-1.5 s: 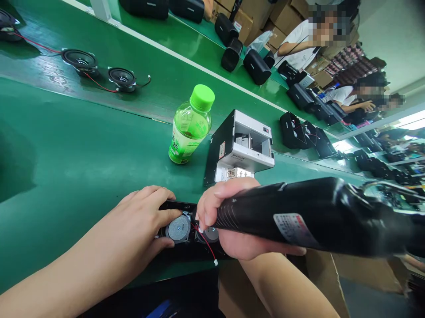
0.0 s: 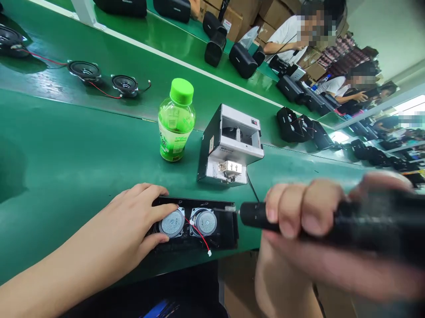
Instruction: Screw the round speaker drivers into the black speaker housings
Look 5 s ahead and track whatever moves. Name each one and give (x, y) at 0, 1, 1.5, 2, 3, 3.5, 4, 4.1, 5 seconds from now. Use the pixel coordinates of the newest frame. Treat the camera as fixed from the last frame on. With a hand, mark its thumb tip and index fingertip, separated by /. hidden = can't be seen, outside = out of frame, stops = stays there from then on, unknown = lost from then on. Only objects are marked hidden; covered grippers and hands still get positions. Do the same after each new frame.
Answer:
black electric screwdriver: hidden (249, 280) hidden (372, 159) (278, 189) (270, 198) (264, 205) (260, 199) (356, 209)
black speaker housing: (187, 225) (187, 227) (186, 227) (175, 229) (207, 229) (205, 229) (206, 228) (206, 226) (212, 229)
left hand: (160, 225)/(177, 212) (159, 229)/(176, 217) (161, 230)/(177, 216) (147, 246)/(142, 187) (187, 254)/(186, 190) (188, 256)/(188, 190) (187, 254)/(188, 192) (186, 253)/(188, 192) (181, 249)/(186, 191)

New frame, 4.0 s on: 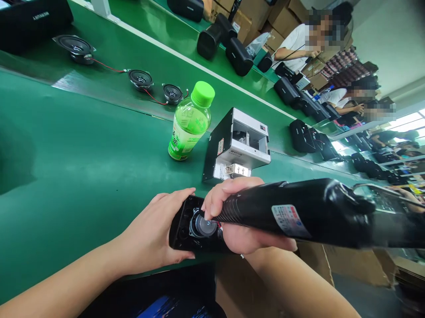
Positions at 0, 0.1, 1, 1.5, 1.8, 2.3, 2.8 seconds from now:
black electric screwdriver: (282, 210) (280, 204) (372, 220) (283, 277) (270, 270) (241, 309) (352, 288)
right hand: (283, 249)/(220, 190) (303, 245)/(231, 185) outside/(358, 177) (268, 259)/(251, 262) (259, 253)/(239, 261) outside/(206, 315) (289, 281)/(242, 225)

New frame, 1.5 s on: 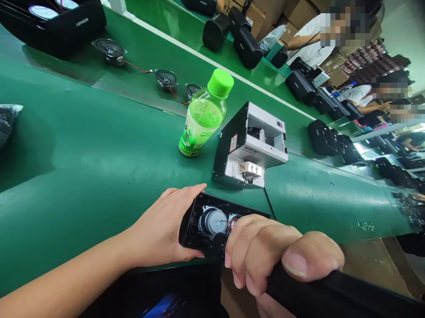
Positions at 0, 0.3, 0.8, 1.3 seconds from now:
black electric screwdriver: (325, 296) (306, 284) outside outside
right hand: (297, 269)/(286, 274) (285, 261)/(268, 271) outside (327, 299)/(261, 227)

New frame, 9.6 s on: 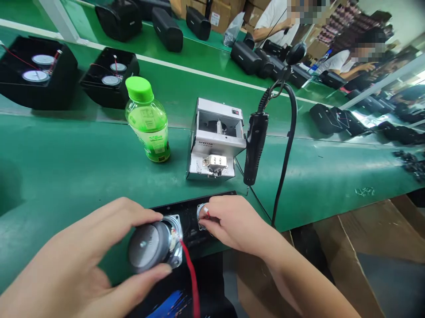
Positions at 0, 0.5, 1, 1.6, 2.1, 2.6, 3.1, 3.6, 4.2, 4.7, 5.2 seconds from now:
black electric screwdriver: (255, 146) (255, 146) (255, 146) (255, 146) (255, 146) (254, 142) (354, 127) (295, 62) hidden (267, 141) (264, 177)
black speaker housing: (189, 225) (189, 225) (189, 225) (189, 225) (193, 224) (180, 222) (169, 219) (179, 221) (170, 222) stops
round speaker driver: hidden (179, 225) (179, 225) (179, 224) (163, 215) stops
right hand: (199, 221)/(202, 222) (214, 228)/(206, 220) (213, 228)/(205, 223) (212, 226)/(204, 222) (230, 219)/(232, 193) (239, 156)/(247, 144) (413, 126)/(315, 124) (357, 85)/(246, 103) (411, 197)/(278, 150) (320, 192)/(247, 160) (278, 228)/(228, 181)

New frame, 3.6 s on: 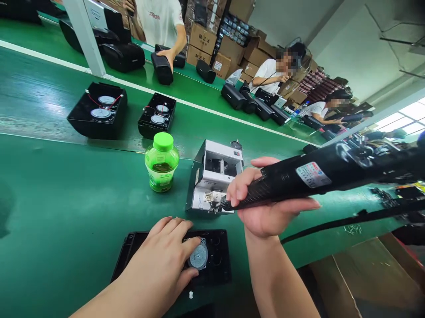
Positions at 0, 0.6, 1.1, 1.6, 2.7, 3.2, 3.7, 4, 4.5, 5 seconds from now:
black electric screwdriver: (292, 178) (308, 230) (274, 222) (271, 247) (317, 221) (284, 277) (375, 266) (316, 205) (384, 273) (289, 274)
black speaker housing: (174, 261) (165, 262) (166, 263) (168, 260) (170, 262) (167, 260) (167, 263) (169, 263) (184, 272) (172, 261)
left hand: (189, 265)/(199, 244) (181, 259)/(195, 245) (183, 261)/(194, 250) (184, 258)/(196, 247) (183, 258)/(194, 245) (182, 259)/(195, 248) (200, 254)/(203, 258) (206, 251)/(208, 257) (204, 170)/(220, 159) (183, 259)/(194, 254)
right hand: (331, 194)/(251, 166) (379, 283)/(278, 213) (315, 260)/(251, 212) (282, 291)/(231, 226) (421, 263)/(282, 189) outside/(271, 245) unknown

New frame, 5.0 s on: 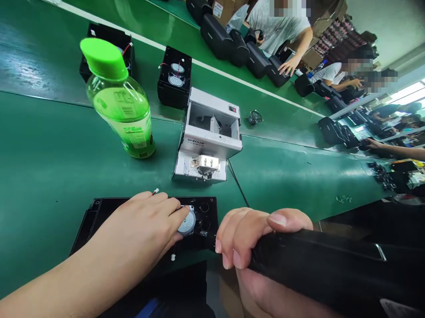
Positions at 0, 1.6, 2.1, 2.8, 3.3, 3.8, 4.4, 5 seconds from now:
black electric screwdriver: (325, 269) hidden (324, 104) hidden hidden (226, 210) (210, 205) hidden
black speaker housing: (147, 228) (138, 235) (142, 233) (137, 234) (138, 235) (140, 232) (127, 234) (147, 228)
left hand: (171, 225)/(182, 221) (178, 236)/(181, 224) (170, 257)/(177, 239) (174, 258)/(178, 236) (165, 257)/(180, 239) (170, 255)/(181, 239) (131, 230)/(145, 213) (135, 226)/(149, 210)

